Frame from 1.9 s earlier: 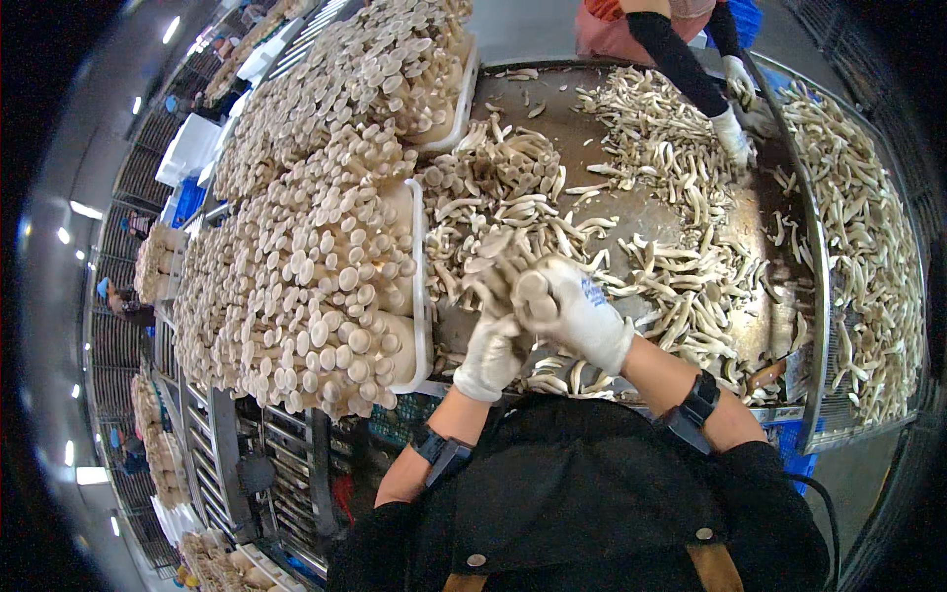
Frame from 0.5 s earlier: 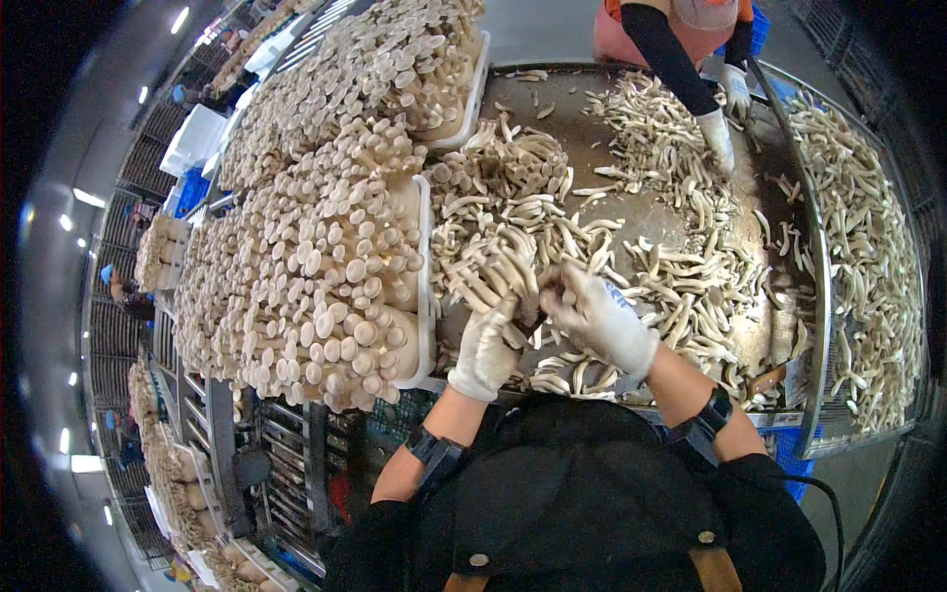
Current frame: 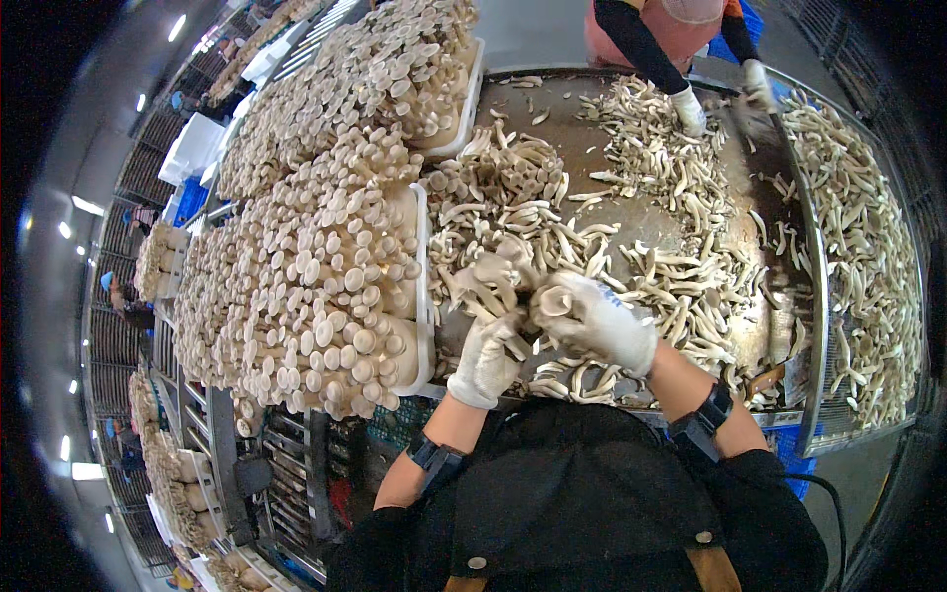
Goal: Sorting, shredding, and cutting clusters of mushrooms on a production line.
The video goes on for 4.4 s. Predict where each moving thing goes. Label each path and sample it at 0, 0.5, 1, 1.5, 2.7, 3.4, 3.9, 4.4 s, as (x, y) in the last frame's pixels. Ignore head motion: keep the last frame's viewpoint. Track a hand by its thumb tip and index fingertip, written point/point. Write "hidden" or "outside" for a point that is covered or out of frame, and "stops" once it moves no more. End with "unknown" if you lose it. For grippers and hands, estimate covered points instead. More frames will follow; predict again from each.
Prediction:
beige mushroom cluster: (496, 281) (497, 277) (505, 295) (529, 307) hidden hidden hidden hidden
beige mushroom cluster with curved stems: hidden hidden (505, 252) (505, 252) (562, 271) (496, 271) (495, 271) (520, 267)
left hand: (520, 314)/(522, 285) (523, 306)/(514, 274) (536, 314)/(537, 293) (560, 328)/(562, 303) (565, 319)/(548, 278) (520, 309)/(499, 267) (509, 297)/(496, 264) (525, 323)/(512, 266)
right hand: (543, 314)/(544, 296) (547, 305)/(554, 278) (566, 309)/(553, 279) (585, 296)/(601, 250) (580, 279)/(558, 270) (540, 302)/(553, 265) (543, 288)/(545, 264) (534, 299)/(538, 270)

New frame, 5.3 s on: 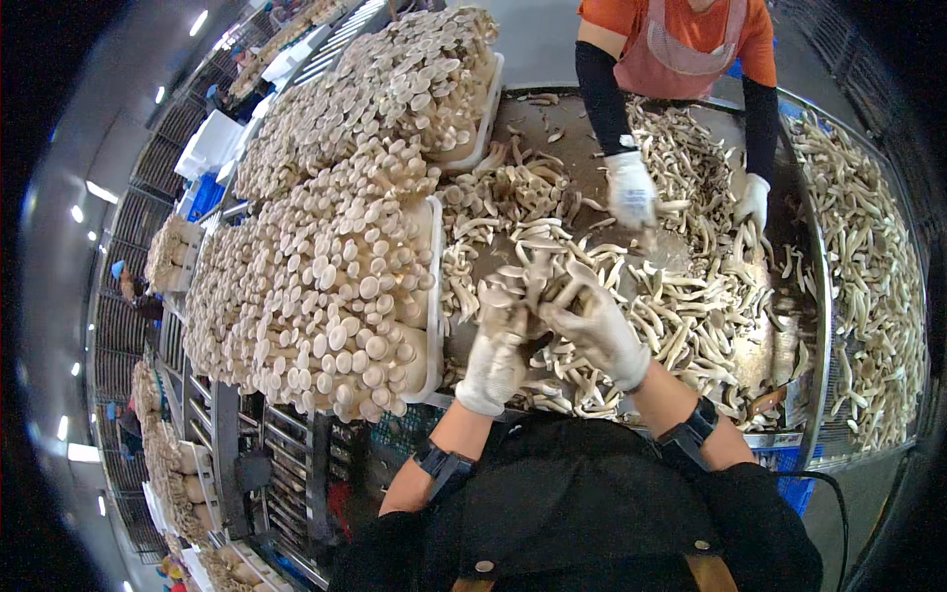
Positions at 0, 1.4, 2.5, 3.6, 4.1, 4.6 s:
beige mushroom cluster with curved stems: (518, 289) (526, 323) hidden hidden hidden hidden
small mushroom cluster: hidden hidden hidden (548, 306) (535, 312) (552, 327)
left hand: (502, 314)/(510, 292) (529, 340)/(534, 332) (523, 336)/(506, 325) (555, 335)/(553, 311) (556, 347)/(560, 327) (549, 346)/(557, 326)
right hand: (546, 311)/(550, 279) (575, 341)/(571, 320) (613, 305)/(616, 287) (575, 326)/(570, 300) (575, 335)/(571, 322) (568, 332)/(567, 324)

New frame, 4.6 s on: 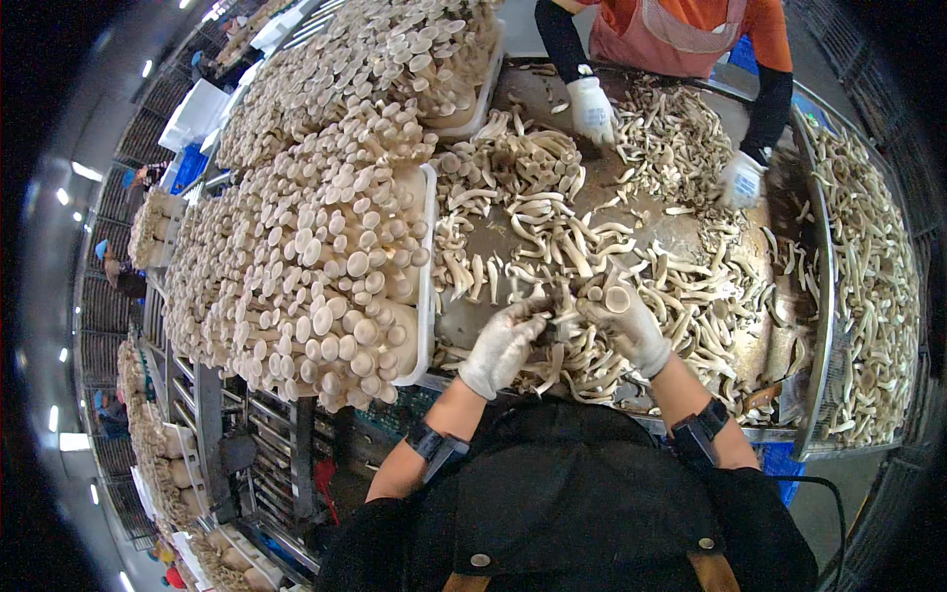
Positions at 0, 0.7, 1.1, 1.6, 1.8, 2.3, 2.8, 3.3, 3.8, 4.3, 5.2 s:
large long-stemmed mushroom cluster: (547, 161) (547, 161) (566, 158) (540, 247) (512, 250) (515, 275) (492, 276) (523, 288) (513, 279) (498, 277) (488, 280)
left hand: (551, 329)/(560, 307) (547, 280)/(528, 261) (494, 211)/(473, 202) (544, 296)/(523, 237) (516, 285)/(486, 237) (517, 288)/(494, 263) (486, 301)/(511, 279) (533, 331)/(532, 289) (497, 301)/(514, 260) (488, 289)/(503, 252) (517, 329)/(501, 269)
right hand: (574, 317)/(573, 307) (612, 341)/(611, 324) (562, 176)/(552, 157) (571, 283)/(590, 234) (534, 284)/(552, 242) (564, 325)/(574, 285) (585, 336)/(606, 296) (554, 302)/(568, 268) (570, 303)/(571, 261) (550, 307)/(554, 278) (559, 302)/(564, 265)

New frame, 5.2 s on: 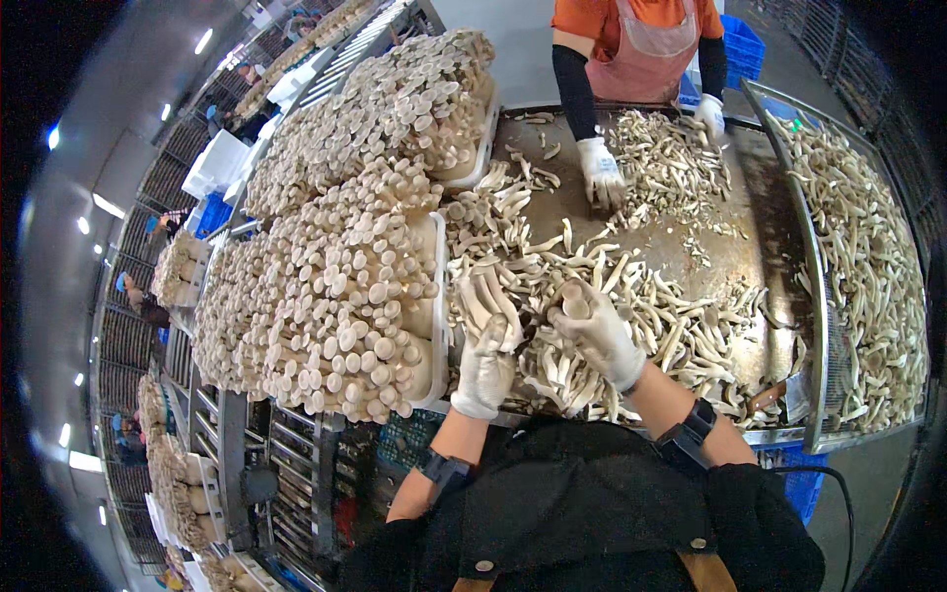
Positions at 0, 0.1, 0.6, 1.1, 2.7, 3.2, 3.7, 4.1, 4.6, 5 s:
large long-stemmed mushroom cluster: (487, 305) (530, 307) (508, 308) (496, 306) (546, 322) hidden hidden hidden hidden hidden
loose bunch of pale mushrooms: hidden hidden hidden hidden hidden hidden (562, 340) (553, 313) (541, 321) (534, 335)
left hand: (515, 347)/(500, 298) (541, 347)/(531, 305) (522, 343)/(517, 302) (512, 325)/(496, 294) (541, 340)/(539, 323) (493, 317)/(491, 294) (555, 359)/(555, 361) (553, 345)/(552, 316) (534, 341)/(547, 338) (543, 337)/(545, 324)
right hand: (549, 320)/(552, 289) (549, 326)/(544, 299) (550, 322)/(564, 263) (555, 316)/(554, 291) (549, 330)/(548, 316) (573, 307)/(585, 262) (586, 385)/(590, 346) (563, 358)/(554, 334) (575, 352)/(563, 330) (570, 341)/(571, 296)

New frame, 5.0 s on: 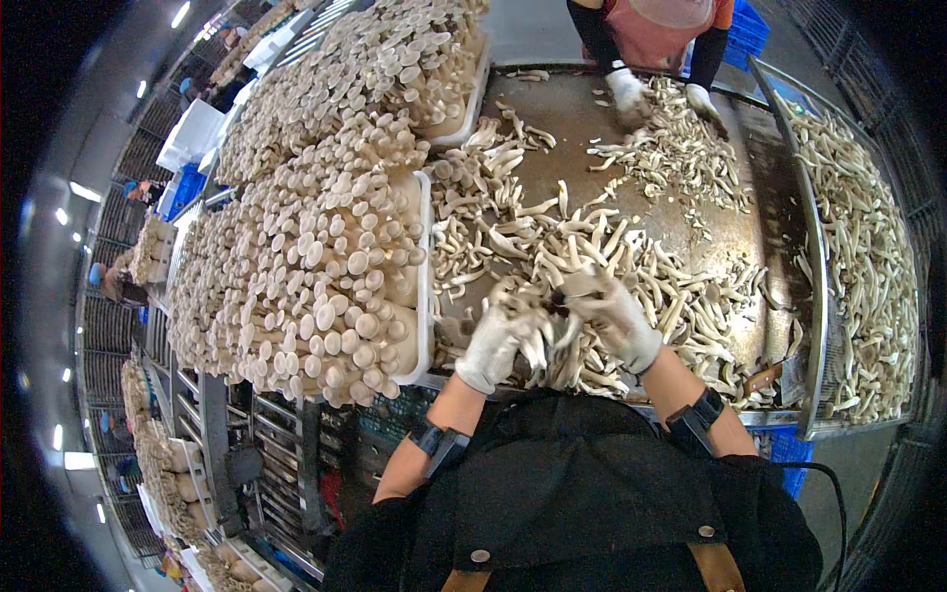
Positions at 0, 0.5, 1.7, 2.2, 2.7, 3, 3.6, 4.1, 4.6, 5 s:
small mushroom cluster: hidden hidden (497, 280) (528, 309) (543, 299) (513, 306) hidden hidden hidden hidden
left hand: (539, 310)/(541, 296) (492, 288)/(481, 257) (520, 309)/(528, 280) (535, 308)/(538, 284) (539, 321)/(543, 293) (526, 325)/(533, 304) (553, 329)/(535, 295) (527, 328)/(521, 307) (536, 291)/(520, 264) (498, 316)/(483, 292)
right hand: (569, 316)/(571, 267) (575, 280)/(583, 242) (559, 304)/(555, 288) (563, 309)/(561, 276) (576, 300)/(569, 281) (546, 293)/(541, 289) (542, 298)/(527, 277) (525, 226)/(519, 214) (504, 136)/(496, 131) (477, 165)/(469, 145)

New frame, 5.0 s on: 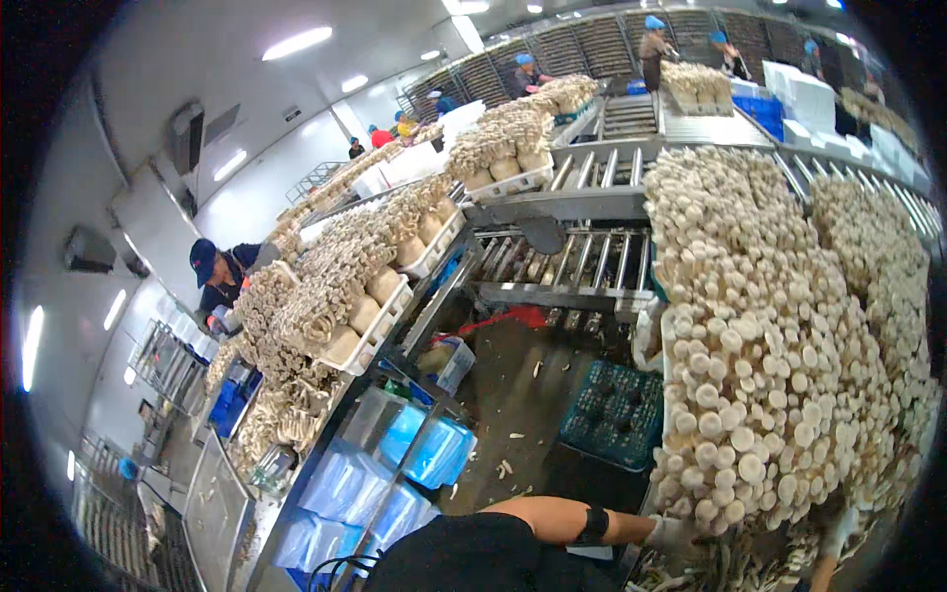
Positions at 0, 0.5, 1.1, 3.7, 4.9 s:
left hand: (697, 561)/(721, 540) (723, 574)/(748, 561) outside/(752, 591) outside (553, 252)/(562, 249)
right hand: (832, 503)/(850, 489) (823, 535)/(842, 524) (791, 587)/(806, 575) outside (698, 536)/(725, 554)

